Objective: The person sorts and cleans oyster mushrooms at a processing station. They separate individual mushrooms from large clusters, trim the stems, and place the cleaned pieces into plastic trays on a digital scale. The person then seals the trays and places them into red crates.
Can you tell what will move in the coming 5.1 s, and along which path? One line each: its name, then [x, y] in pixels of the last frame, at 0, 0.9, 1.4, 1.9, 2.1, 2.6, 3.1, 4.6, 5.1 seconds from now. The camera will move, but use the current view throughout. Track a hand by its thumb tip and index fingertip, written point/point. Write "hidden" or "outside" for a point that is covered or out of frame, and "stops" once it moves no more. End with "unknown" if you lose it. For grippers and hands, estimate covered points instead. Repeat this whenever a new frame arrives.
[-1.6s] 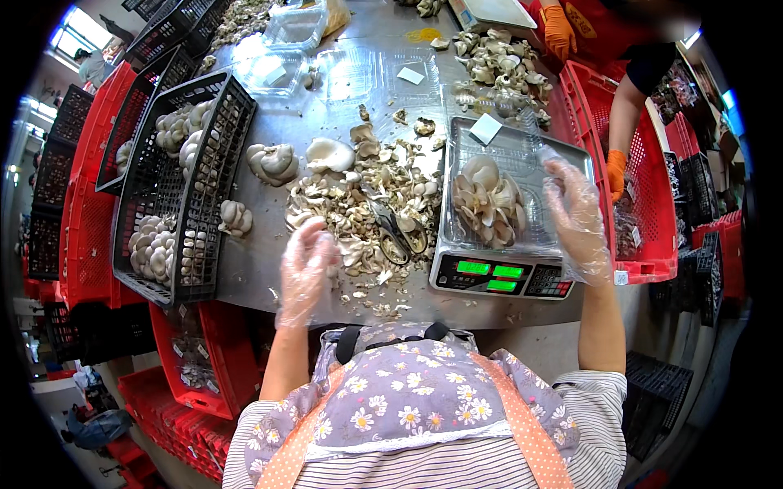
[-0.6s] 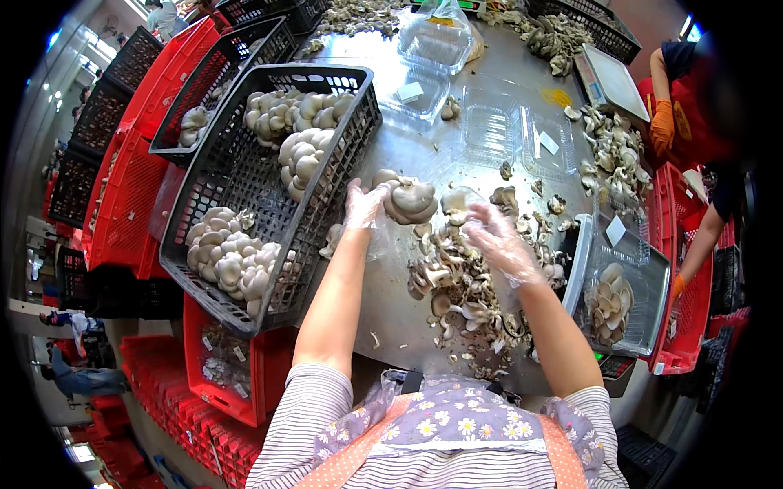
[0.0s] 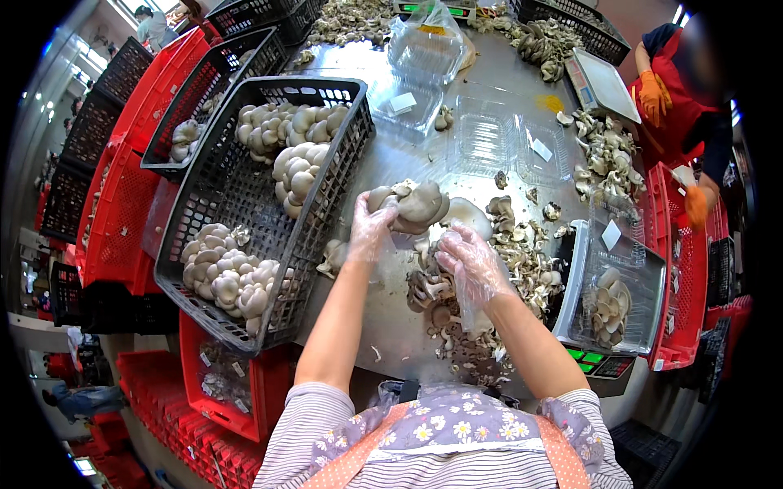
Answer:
large grey oyster mushroom cluster: [412, 205] [533, 323] [553, 364] [578, 390] [587, 384] [664, 350] [646, 318] [631, 314] [631, 314]
left hand: [399, 205]/[385, 193] [519, 298]/[519, 294] [537, 363]/[554, 334] [554, 372]/[566, 364] [562, 367]/[574, 361] [576, 273]/[582, 257] [609, 338]/[613, 310] [605, 312]/[603, 281] [463, 322]/[460, 331]
right hand: [445, 237]/[451, 224] [545, 330]/[549, 294] [561, 364]/[561, 330] [584, 386]/[583, 358] [591, 384]/[591, 354] [666, 350]/[668, 325] [649, 314]/[647, 289] [659, 310]/[664, 294] [657, 325]/[651, 314]

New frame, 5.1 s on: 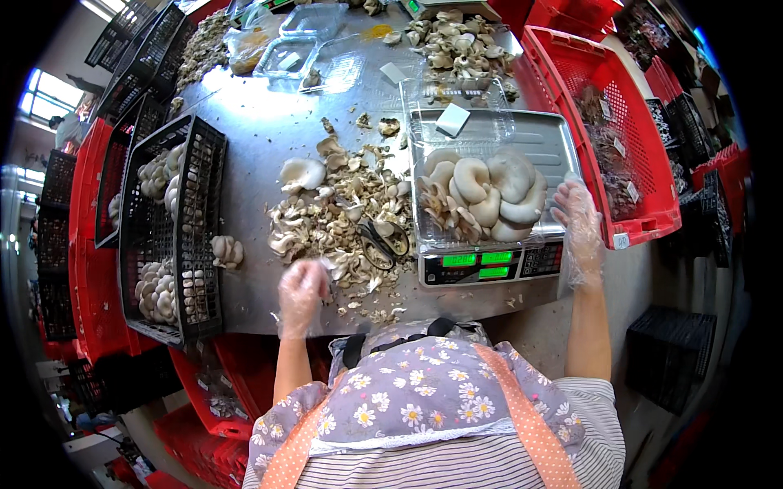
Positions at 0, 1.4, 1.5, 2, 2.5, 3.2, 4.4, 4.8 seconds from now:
small oyster mushroom cluster: [226, 252] [226, 252] [226, 252] [226, 252] [226, 252] [235, 252] [583, 258] [580, 219]
left hand: [318, 265]/[322, 274] [355, 269]/[358, 262] [349, 265]/[352, 258] [196, 300]/[183, 295] [206, 290]/[200, 287] [212, 287]/[204, 280] [498, 247]/[507, 212] [473, 185]/[463, 166]
right hand: [576, 191]/[567, 182] [530, 154]/[543, 131] [530, 148]/[539, 122] [421, 170]/[415, 143] [247, 262]/[237, 231] [226, 248]/[237, 238] [595, 271]/[571, 243] [596, 229]/[568, 208]

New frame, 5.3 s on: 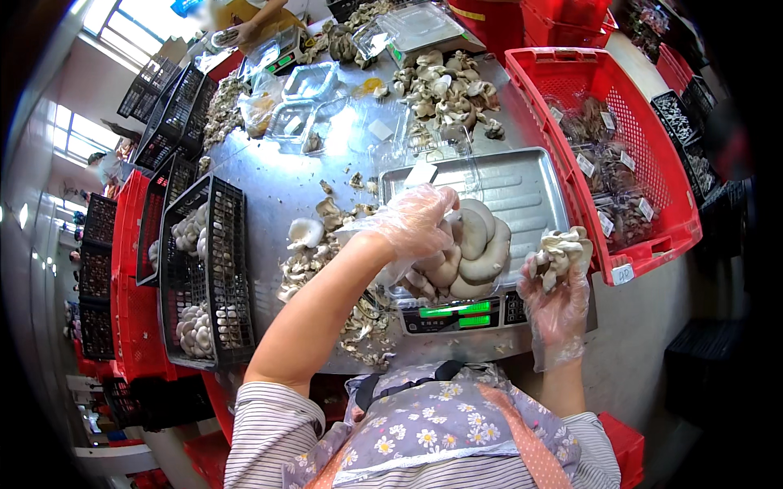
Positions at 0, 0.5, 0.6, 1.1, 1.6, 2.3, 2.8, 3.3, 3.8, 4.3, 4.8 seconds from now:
small oyster mushroom cluster: [562, 256] [476, 228] [454, 230] [436, 243] stops
pale smooth-capped mushroom clump: [438, 248] [351, 232] [314, 239] [277, 305] [274, 300] [334, 322] [359, 350] [410, 301] [383, 335] [374, 344] [300, 328]
small mushroom sprig: hidden hidden hidden hidden hidden hidden hidden hidden hidden [331, 300] [276, 302]
left hand: [446, 242]/[452, 205] [346, 218]/[345, 181] [307, 227]/[305, 196] [264, 298]/[259, 279] [259, 298]/[257, 285] [321, 317]/[328, 304] [335, 316]/[359, 317] [313, 318]/[312, 312] [297, 289]/[296, 283] [350, 311]/[340, 293] [260, 307]/[268, 291]
right hand: [582, 261]/[553, 242] [471, 242]/[492, 198] [444, 251]/[475, 198] [499, 247]/[517, 210] [537, 262]/[548, 240] [406, 343]/[399, 310] [376, 367]/[362, 335] [419, 318]/[432, 287] [395, 343]/[405, 324] [383, 348]/[392, 340] [306, 329]/[320, 323]

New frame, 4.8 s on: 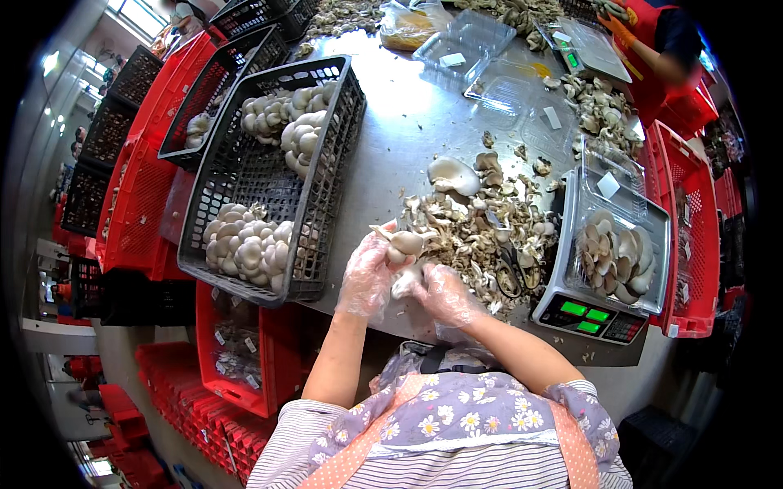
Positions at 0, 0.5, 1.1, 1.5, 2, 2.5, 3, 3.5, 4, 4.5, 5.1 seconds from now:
small mushroom sprig: [403, 242] [460, 286] [504, 316] [555, 313] [606, 279] [618, 284] [592, 273] [610, 267] [478, 300] hidden hidden
left hand: [382, 242]/[391, 224] [456, 292]/[463, 273] [498, 315]/[496, 319] [489, 317]/[483, 318] [419, 281]/[423, 283] [375, 258]/[371, 270] [382, 248]/[380, 238] [408, 234]/[406, 219] [417, 226]/[421, 207] [491, 169]/[482, 151] [493, 188]/[499, 168]
right hand: [412, 284]/[426, 281] [467, 287]/[457, 276] [510, 339]/[521, 312] [569, 320]/[572, 308] [607, 289]/[617, 270] [619, 297]/[630, 279] [595, 288]/[600, 271] [617, 276]/[619, 258] [484, 306]/[482, 294] [497, 297]/[498, 286] [501, 281]/[499, 272]

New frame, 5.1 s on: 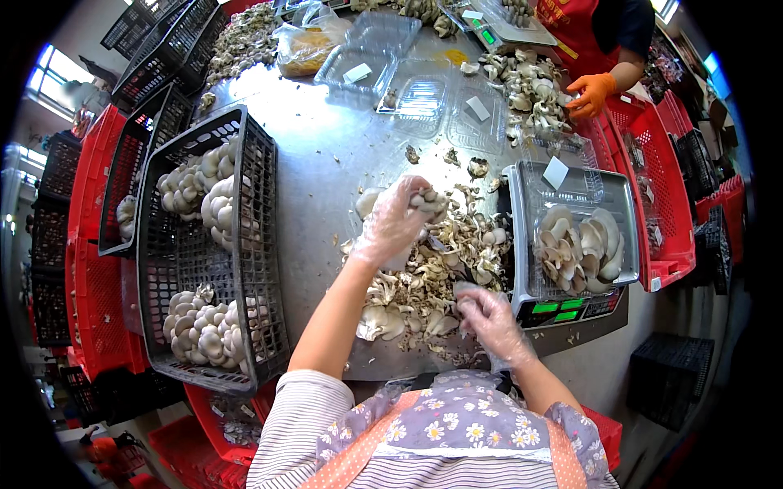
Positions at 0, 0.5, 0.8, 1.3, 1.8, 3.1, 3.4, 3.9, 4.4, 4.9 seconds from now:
brownish small-capped mushroom cluster: [427, 202] [446, 291] [442, 301] [441, 314] [440, 323] [589, 245] [620, 265] [570, 273] [564, 288] [564, 288]
left hand: [427, 212]/[429, 191] [436, 325]/[420, 260] [454, 330]/[432, 272] [453, 346]/[431, 285] [452, 351]/[448, 289] [590, 278]/[597, 207] [625, 296]/[617, 234] [571, 288]/[553, 232] [539, 316]/[523, 264] [481, 296]/[477, 274]
right hand: [461, 306]/[457, 295] [466, 292]/[459, 266] [466, 304]/[463, 282] [463, 304]/[467, 298] [467, 315]/[469, 312] [569, 336]/[570, 320] [629, 310]/[640, 254] [574, 301]/[582, 259] [573, 307]/[580, 267] [607, 306]/[620, 283]

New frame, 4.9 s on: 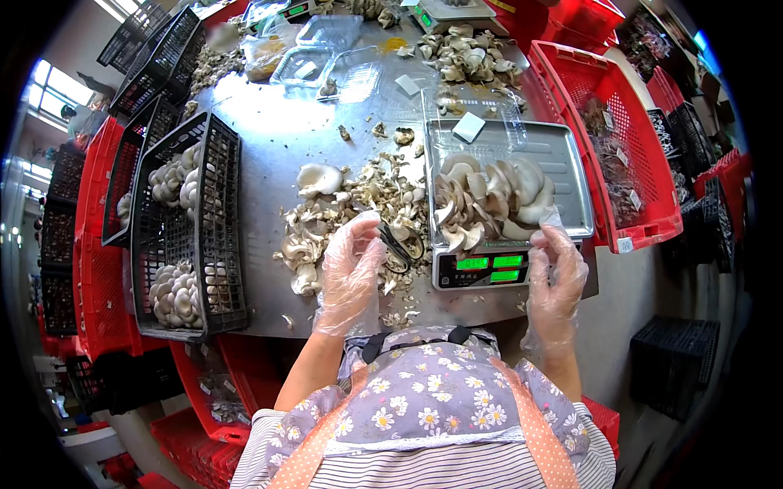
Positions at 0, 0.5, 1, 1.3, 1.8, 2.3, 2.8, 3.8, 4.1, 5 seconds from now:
large grey oyster mushroom cluster: [531, 196] [531, 196] [531, 196] [531, 196] [531, 196] [531, 196] [531, 196] [528, 184] [522, 186] [514, 186]
brownish small-capped mushroom cluster: [459, 229] [461, 218] [458, 218] [462, 219] [461, 209] [461, 207] [461, 207] [476, 206] [467, 207] [454, 205]
left hand: [381, 243]/[376, 222] [436, 234]/[441, 203] [434, 234]/[441, 198] [431, 232]/[442, 204] [428, 200]/[467, 172] [424, 154]/[419, 133] [443, 163]/[450, 140] [436, 201]/[492, 184] [424, 215]/[441, 176] [436, 228]/[413, 195]
right hand: [531, 255]/[541, 226] [468, 250]/[485, 213] [482, 253]/[480, 226] [465, 263]/[488, 227] [459, 240]/[468, 211] [463, 241]/[480, 207] [574, 208]/[579, 196] [549, 189]/[533, 185] [543, 201]/[527, 194] [535, 230]/[531, 231]

